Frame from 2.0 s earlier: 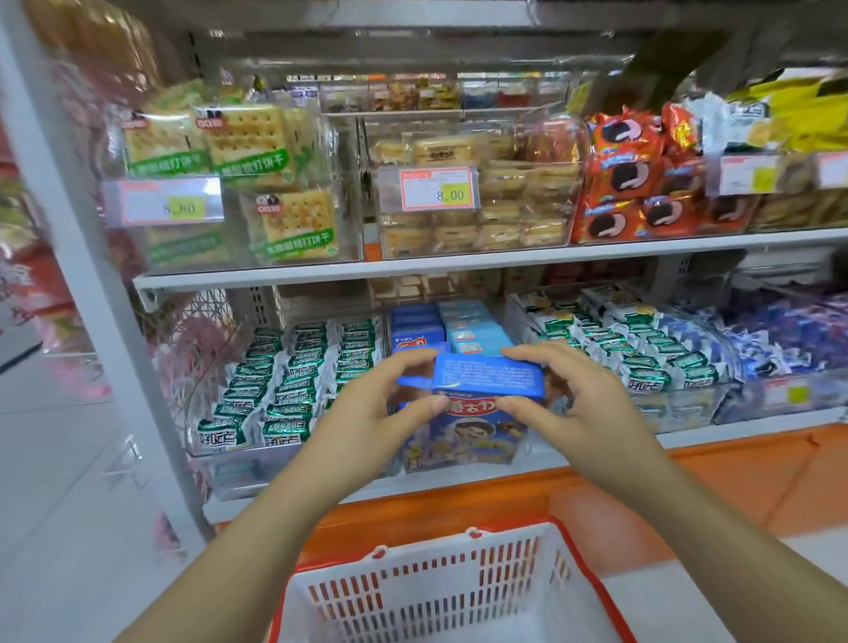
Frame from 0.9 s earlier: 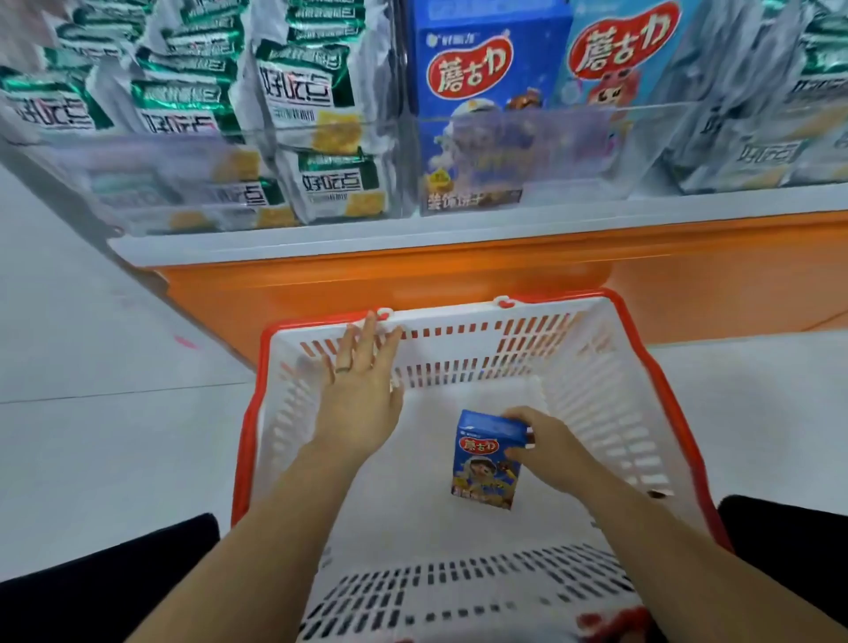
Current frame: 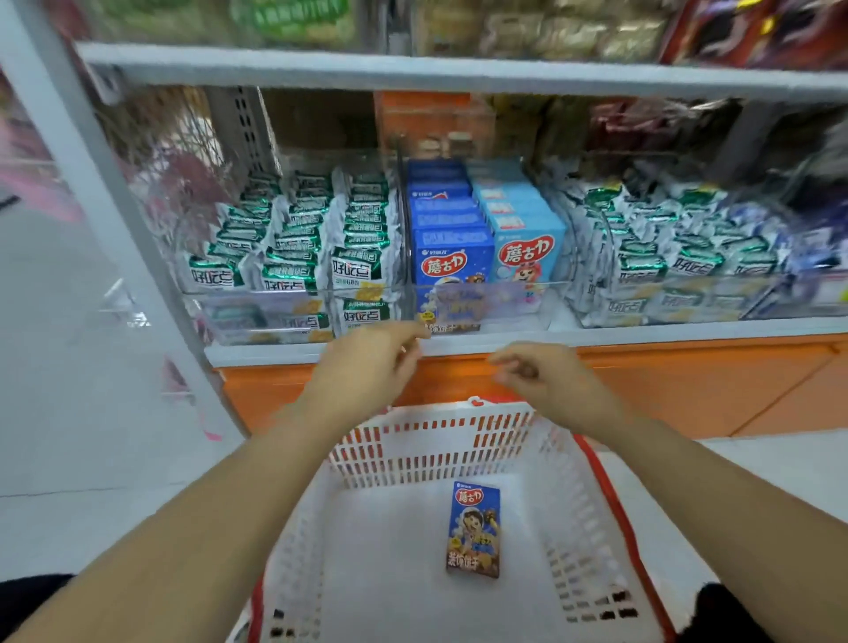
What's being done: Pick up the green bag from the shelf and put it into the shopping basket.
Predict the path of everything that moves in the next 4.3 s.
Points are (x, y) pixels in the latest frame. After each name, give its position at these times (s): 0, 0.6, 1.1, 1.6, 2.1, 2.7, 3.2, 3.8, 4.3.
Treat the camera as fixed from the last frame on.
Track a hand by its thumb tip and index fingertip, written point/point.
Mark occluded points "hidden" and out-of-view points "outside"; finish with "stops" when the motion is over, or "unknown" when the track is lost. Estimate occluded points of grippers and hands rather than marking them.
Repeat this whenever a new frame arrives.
blue biscuit box: (439, 191) (439, 191) (438, 193) (462, 163) (553, 237) (532, 254) (546, 269) (536, 277) (546, 300)
left hand: (418, 343)/(431, 326) (428, 217)/(424, 187) (435, 223)/(430, 200) (433, 220)/(428, 205) (535, 249)/(542, 180) (439, 252)/(458, 206) (463, 282)/(483, 287) (474, 264)/(466, 253) (546, 315)/(537, 257)
right hand: (497, 375)/(482, 361) (464, 182)/(462, 164) (454, 197)/(453, 175) (491, 179)/(487, 138) (574, 253)/(580, 204) (589, 293)/(604, 229) (641, 218)/(642, 194) (607, 270)/(604, 259) (543, 313)/(534, 257)

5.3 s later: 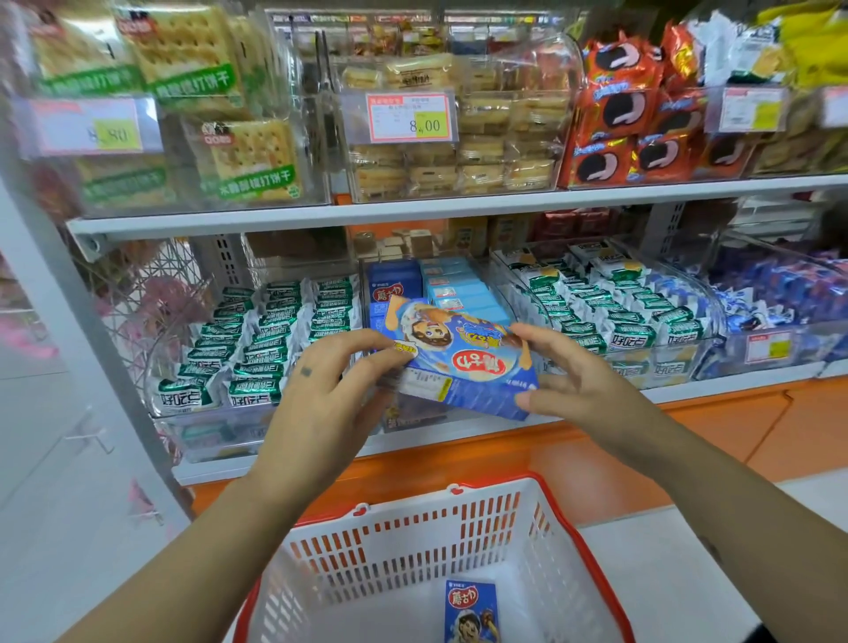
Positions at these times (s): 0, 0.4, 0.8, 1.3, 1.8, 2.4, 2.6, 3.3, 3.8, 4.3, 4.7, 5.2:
blue biscuit box: (457, 358) (451, 359) (433, 373) (430, 340) (407, 268) (395, 304) (397, 296) stops
blue biscuit box: (395, 284) (395, 284) (395, 284) (395, 284) (395, 284) (395, 284) (395, 284) (396, 267) (431, 272) (468, 353) (439, 362) (444, 366)
left hand: (396, 378)/(401, 344) (444, 372)/(416, 283) (390, 339)/(373, 294) (366, 331)/(370, 310) (341, 296)/(347, 283) (384, 308)/(385, 288) (388, 311)/(390, 293) (389, 310)/(391, 294) (387, 314)/(377, 273) (463, 370)/(463, 309) (394, 361)/(384, 313) (393, 384)/(389, 353)
right hand: (507, 396)/(505, 319) (503, 388)/(502, 349) (495, 379)/(482, 368) (492, 350)/(488, 318) (445, 287)/(431, 246) (399, 304)/(388, 293) (401, 281)/(395, 265) (405, 275)/(403, 248) (461, 288)/(456, 246) (479, 378)/(489, 323) (501, 410)/(506, 347) (513, 379)/(534, 342)

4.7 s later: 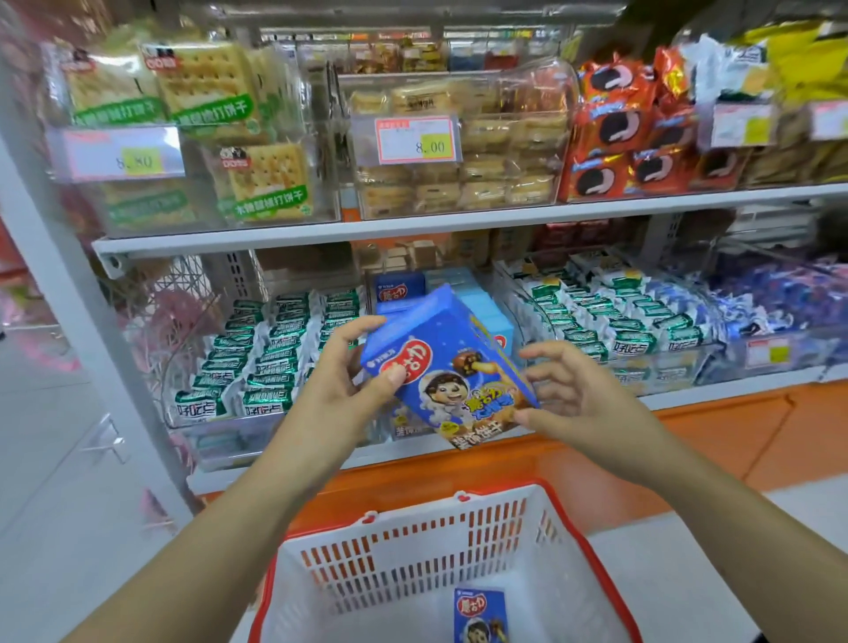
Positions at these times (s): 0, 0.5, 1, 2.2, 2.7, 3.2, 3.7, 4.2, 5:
blue biscuit box: (448, 371) (453, 375) (462, 374) (473, 389) (455, 375) (469, 374) (443, 403) (433, 384) (394, 280)
left hand: (405, 371)/(394, 325) (403, 393)/(399, 363) (404, 384)/(416, 410) (416, 418)/(416, 382) (386, 403)/(396, 357) (412, 400)/(410, 344) (447, 395)/(415, 316) (369, 349)/(371, 320) (356, 302)/(359, 279)
right hand: (508, 417)/(511, 356) (519, 387)/(538, 351) (538, 352)/(527, 316) (520, 376)/(524, 341) (508, 404)/(502, 341) (532, 367)/(513, 334) (496, 391)/(466, 411) (488, 393)/(483, 346) (419, 289)/(402, 258)

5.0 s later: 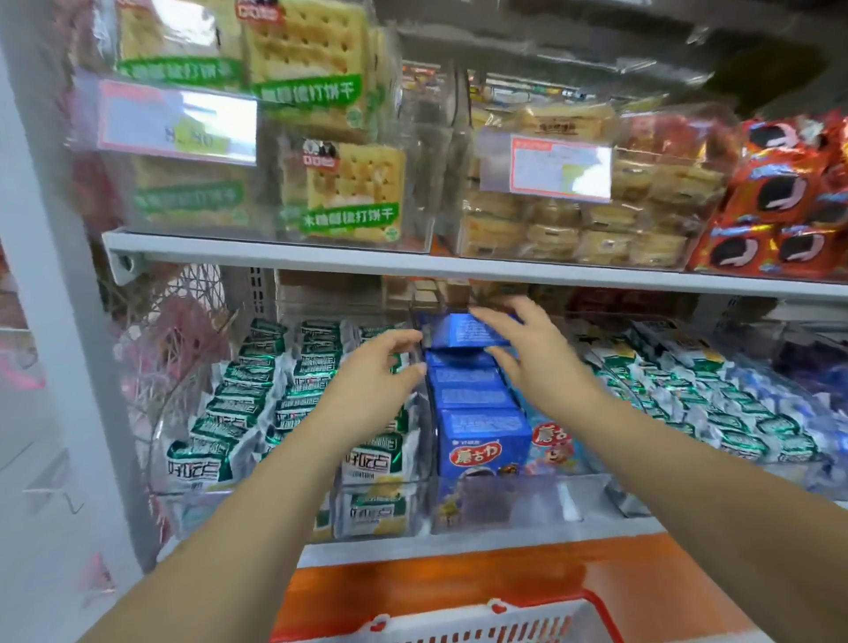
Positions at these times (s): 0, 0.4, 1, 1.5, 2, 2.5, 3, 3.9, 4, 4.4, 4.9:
blue biscuit box: (469, 333) (463, 346) stops
blue biscuit box: (447, 332) (447, 332) (445, 332) (461, 319) (570, 377) (596, 487) (586, 477) (583, 464) (582, 460) (616, 489) (625, 505)
left hand: (424, 355)/(426, 325) (461, 376)/(453, 334) (461, 378)/(450, 345) (461, 379)/(448, 347) (508, 400)/(476, 319) (527, 507)/(531, 440) (492, 507)/(491, 462) (531, 476)/(499, 428) (534, 477)/(497, 426) (596, 543)/(622, 500) (562, 510)/(550, 428)
right hand: (491, 345)/(475, 306) (463, 351)/(454, 327) (458, 335)/(453, 308) (477, 329)/(475, 298) (600, 398)/(601, 350) (651, 550)/(647, 434) (715, 521)/(739, 475) (676, 473)/(666, 443) (668, 484)/(664, 446) (693, 506)/(618, 457) (669, 481)/(621, 455)

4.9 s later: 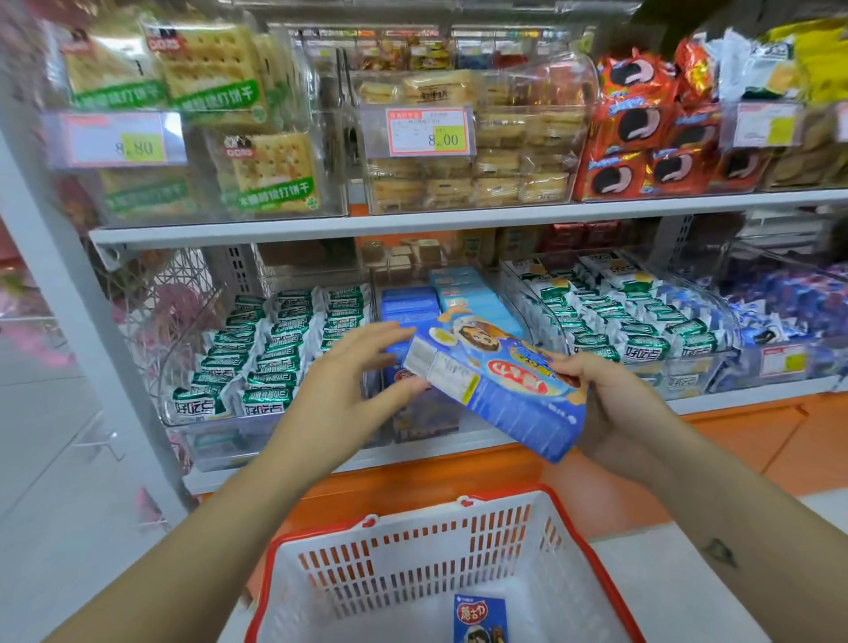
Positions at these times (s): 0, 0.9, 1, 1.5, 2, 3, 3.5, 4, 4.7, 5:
blue biscuit box: (493, 381) (466, 395) (457, 390) (455, 370) (454, 302) (399, 277) stops
blue biscuit box: (425, 383) (425, 383) (425, 383) (425, 383) (425, 383) (425, 383) (418, 372) (410, 366) (401, 354) (400, 354)
left hand: (429, 381)/(427, 330) (441, 381)/(434, 330) (408, 351)/(406, 328) (385, 335)/(403, 362) (385, 317)/(377, 274) (391, 341)/(398, 327) (401, 350)/(405, 333) (390, 343)/(396, 320) stops
right hand: (540, 365)/(508, 353) (501, 425)/(491, 376) (502, 392)/(495, 352) (504, 391)/(492, 343) (490, 317)/(501, 277) (423, 268)/(420, 248) (425, 366)/(414, 317) (420, 369)/(413, 316) (455, 353)/(448, 306) (480, 338)/(463, 307)

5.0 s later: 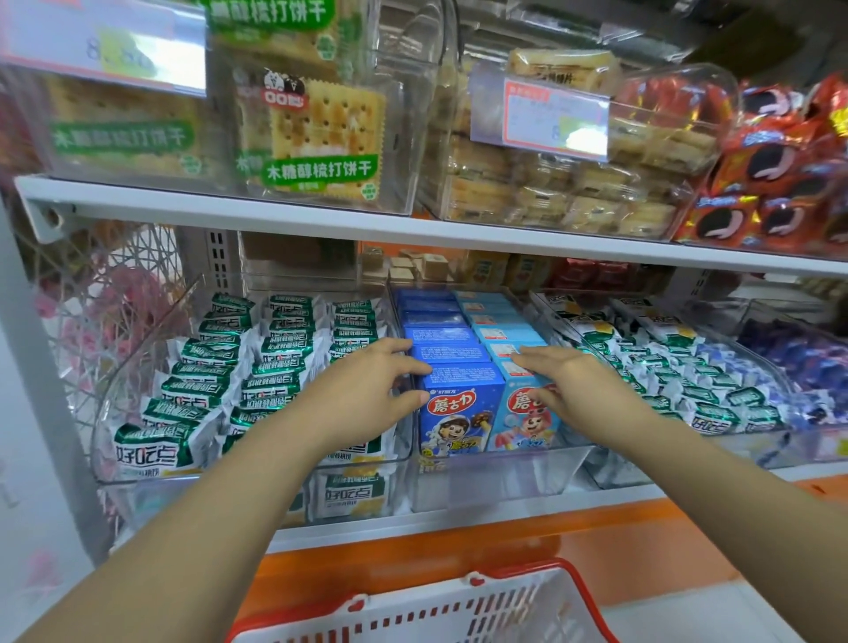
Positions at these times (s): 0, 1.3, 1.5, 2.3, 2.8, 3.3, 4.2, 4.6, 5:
blue biscuit box: (458, 411) (389, 462) stops
green and white cracker bag: (358, 444) (356, 427) (367, 401) (324, 464) (351, 464) (349, 460) (354, 457) (354, 473) (332, 486)
left hand: (430, 389)/(436, 362) (286, 497)/(303, 437) (282, 502)/(300, 440) (237, 453)/(291, 458) (291, 487)/(306, 486) (280, 474)/(286, 440) (305, 484)/(290, 436) (291, 467)/(289, 450) (288, 469)/(297, 439)
right hand: (527, 387)/(507, 346) (354, 438)/(348, 397) (362, 406)/(355, 363) (362, 432)/(369, 438) (383, 434)/(381, 445) (389, 433)/(392, 444) (381, 471)/(378, 428) (384, 472)/(391, 431) (334, 543)/(341, 427)

